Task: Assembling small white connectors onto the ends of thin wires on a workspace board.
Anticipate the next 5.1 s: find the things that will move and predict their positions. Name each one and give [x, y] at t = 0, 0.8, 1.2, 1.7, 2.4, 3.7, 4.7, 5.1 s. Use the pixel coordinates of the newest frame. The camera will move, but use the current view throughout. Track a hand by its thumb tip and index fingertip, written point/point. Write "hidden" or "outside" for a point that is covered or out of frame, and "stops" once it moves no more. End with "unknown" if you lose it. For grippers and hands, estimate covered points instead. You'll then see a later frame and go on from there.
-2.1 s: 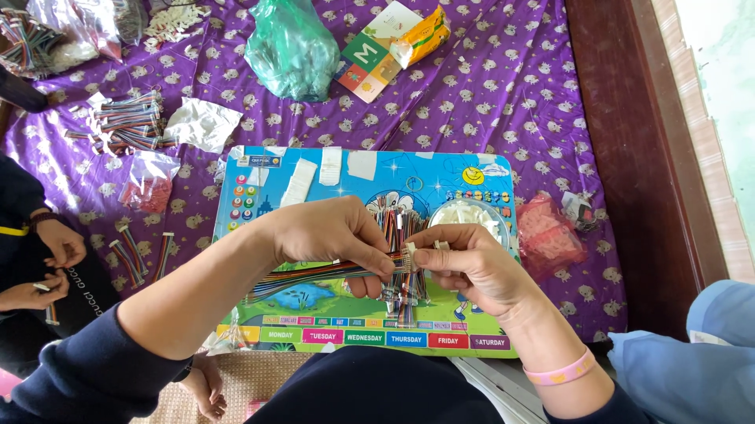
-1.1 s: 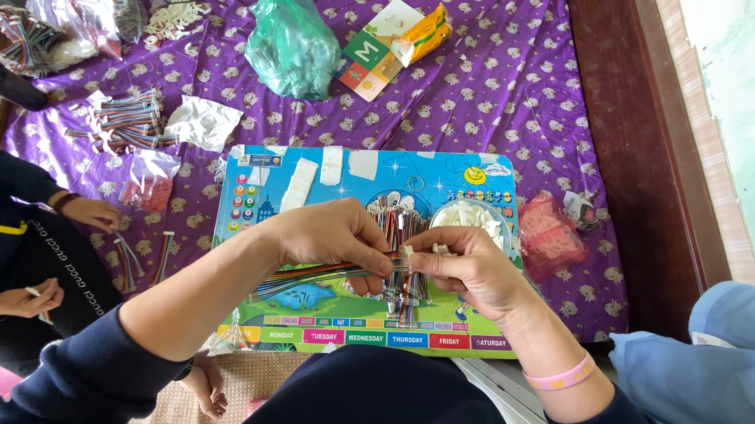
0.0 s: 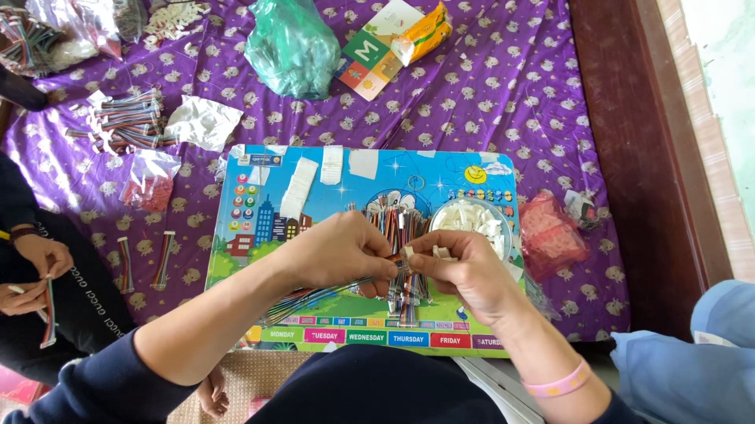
small white connector: [408, 254] [406, 249] [408, 249] [408, 253] [412, 246] [406, 248] [419, 234] [419, 234]
left hand: [395, 271]/[394, 279] [391, 257]/[395, 275] [395, 257]/[398, 283] [390, 255]/[378, 273] [393, 251]/[394, 272] [383, 262]/[374, 275] [385, 240]/[388, 240] [393, 242]/[396, 241]
right hand: [410, 261]/[407, 253] [406, 256]/[405, 250] [408, 257]/[406, 251] [410, 261]/[406, 256] [414, 253]/[410, 247] [405, 256]/[402, 248] [420, 243]/[416, 234] [420, 243]/[416, 236]

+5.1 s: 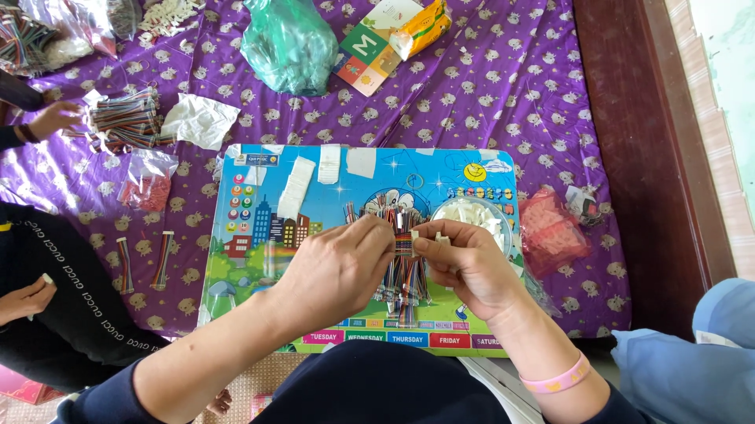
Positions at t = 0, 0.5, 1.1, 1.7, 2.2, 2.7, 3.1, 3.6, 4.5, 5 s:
multicolored ribbon cable: [340, 247] [346, 253] [338, 257] [272, 257] [260, 266] stops
multicolored ribbon cable: hidden hidden hidden hidden [378, 242] [365, 227] [364, 237] [372, 291] [369, 298] [367, 301]
small white connector: [414, 238] [407, 242] [402, 248] [347, 248] [301, 247] stops
left hand: [387, 248]/[391, 246] [381, 251]/[381, 263] [373, 245]/[378, 261] [314, 250]/[312, 242] [371, 267]/[363, 279] [387, 238]/[395, 252] [345, 177]/[359, 177] [410, 252]/[412, 257] [409, 256]/[405, 266] [407, 261]/[403, 269]
right hand: [416, 247]/[412, 239] [408, 250]/[406, 240] [402, 256]/[400, 248] [450, 212]/[434, 222] [385, 276]/[379, 288] [386, 283]/[386, 283] [388, 290]/[387, 294] [414, 216]/[403, 242] [417, 227]/[412, 257] [410, 231]/[409, 260]

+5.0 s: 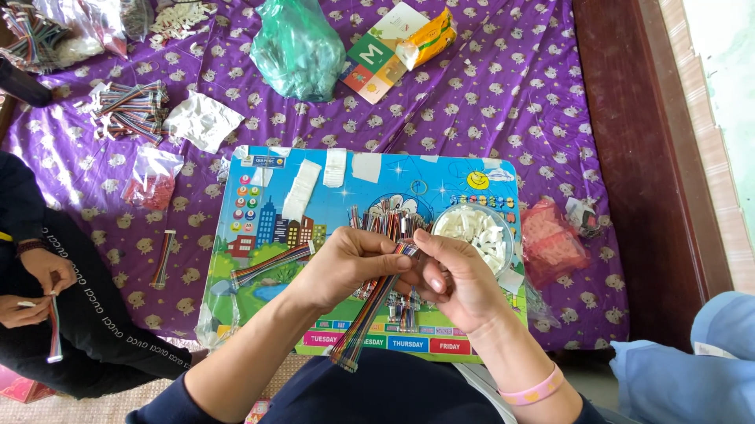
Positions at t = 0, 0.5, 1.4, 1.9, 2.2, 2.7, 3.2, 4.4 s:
multicolored ribbon cable: [375, 302] [368, 295] [371, 299] [358, 299] [358, 301] [352, 291] [336, 290] [328, 284]
small white connector: hidden hidden hidden [432, 260] [411, 248] [397, 250] [408, 261] [407, 267]
left hand: [416, 263]/[412, 270] [408, 258]/[406, 266] [412, 266]/[414, 273] [398, 271]/[403, 280] [403, 275]/[407, 283] [401, 274]/[405, 277] [392, 287]/[393, 289] [390, 290]/[389, 292]
right hand: [418, 234]/[417, 262] [427, 234]/[420, 274] [411, 236]/[398, 253] [427, 253]/[414, 239] [414, 258]/[402, 241] [405, 258]/[396, 252] [416, 266]/[405, 259] [417, 273]/[407, 259]

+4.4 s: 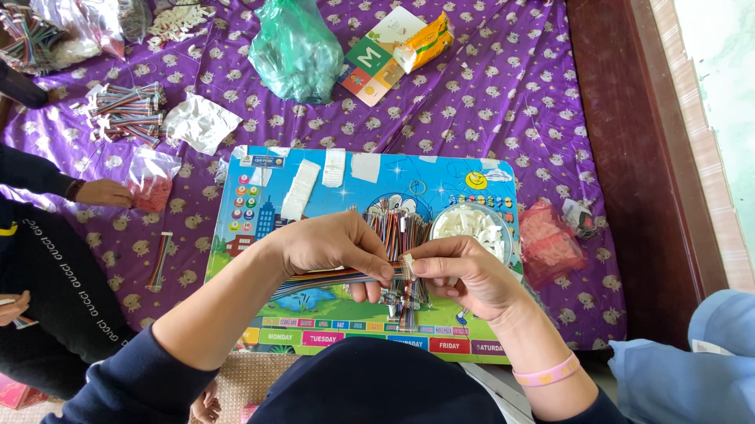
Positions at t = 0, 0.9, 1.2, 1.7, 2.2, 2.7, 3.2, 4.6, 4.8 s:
multicolored ribbon cable: [330, 278] [333, 274] [332, 275] [333, 278] [333, 283] [333, 280] [333, 271] [276, 263] [276, 263]
small white connector: [408, 263] [411, 264] [408, 263] [407, 259] [407, 263] [403, 256] [398, 258] [313, 250] [313, 250]
left hand: [393, 284]/[391, 286] [393, 281]/[393, 283] [392, 279]/[392, 282] [391, 275]/[391, 279] [392, 276]/[392, 284] [381, 267]/[386, 285] [383, 268]/[383, 285] [377, 266]/[374, 275] [388, 264]/[383, 267]
right hand: [419, 268]/[409, 255] [419, 267]/[409, 254] [416, 267]/[406, 254] [412, 262]/[406, 256] [407, 268]/[404, 264] [403, 262]/[400, 258] [395, 262]/[392, 258] [410, 265]/[406, 276] [400, 271]/[391, 277]

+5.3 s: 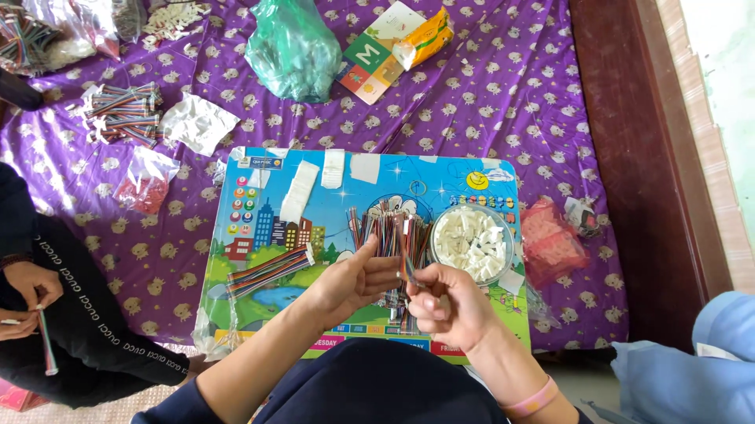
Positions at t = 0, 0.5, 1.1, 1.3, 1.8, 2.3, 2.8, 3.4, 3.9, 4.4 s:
multicolored ribbon cable: [407, 253] [404, 259] [395, 235] [393, 211] [381, 215] [386, 281] [384, 284] [378, 292] [366, 282] [363, 284]
left hand: [371, 239]/[405, 261] [368, 232]/[396, 253] [383, 242]/[416, 249] [410, 266]/[405, 286] [398, 217]/[412, 227] [424, 230]/[426, 243] [421, 250]/[418, 254] [419, 253]/[417, 258] [413, 246]/[412, 255] [412, 254]/[413, 261]
right hand: [416, 277]/[414, 292] [415, 297]/[418, 317] [401, 294]/[410, 313] [409, 277]/[405, 285] [402, 280]/[401, 285] [439, 228]/[448, 264] [415, 206]/[419, 244] [420, 210]/[403, 236] [418, 218]/[415, 262] [432, 242]/[414, 224]

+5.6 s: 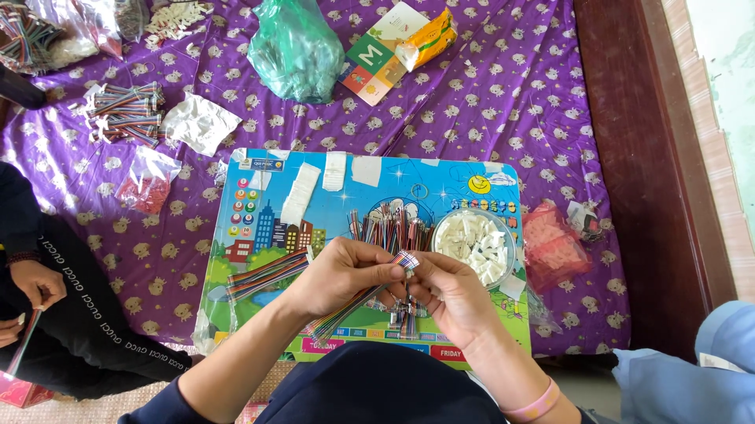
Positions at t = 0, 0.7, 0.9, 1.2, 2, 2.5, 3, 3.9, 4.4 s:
multicolored ribbon cable: [357, 299] [336, 298] [337, 294] [337, 291] [334, 300] [339, 288] [344, 280] [286, 275] [286, 275]
multicolored ribbon cable: hidden hidden hidden hidden hidden hidden hidden [396, 255] [390, 190]
small white connector: [413, 264] [411, 276] [412, 280] [411, 278] [402, 276] [400, 275] [396, 270] [321, 248] [321, 248]
left hand: [408, 274]/[409, 282] [394, 298]/[396, 300] [395, 297]/[398, 297] [393, 293]/[395, 295] [392, 287]/[393, 296] [382, 285]/[382, 302] [382, 277]/[378, 294] [388, 256]/[383, 269] [426, 224]/[427, 238]
right hand: [420, 265]/[413, 257] [419, 280]/[412, 272] [421, 283]/[412, 273] [421, 282]/[410, 273] [406, 284]/[399, 278] [400, 278]/[393, 277] [400, 276]/[393, 271] [410, 255]/[406, 278] [418, 237]/[409, 242]

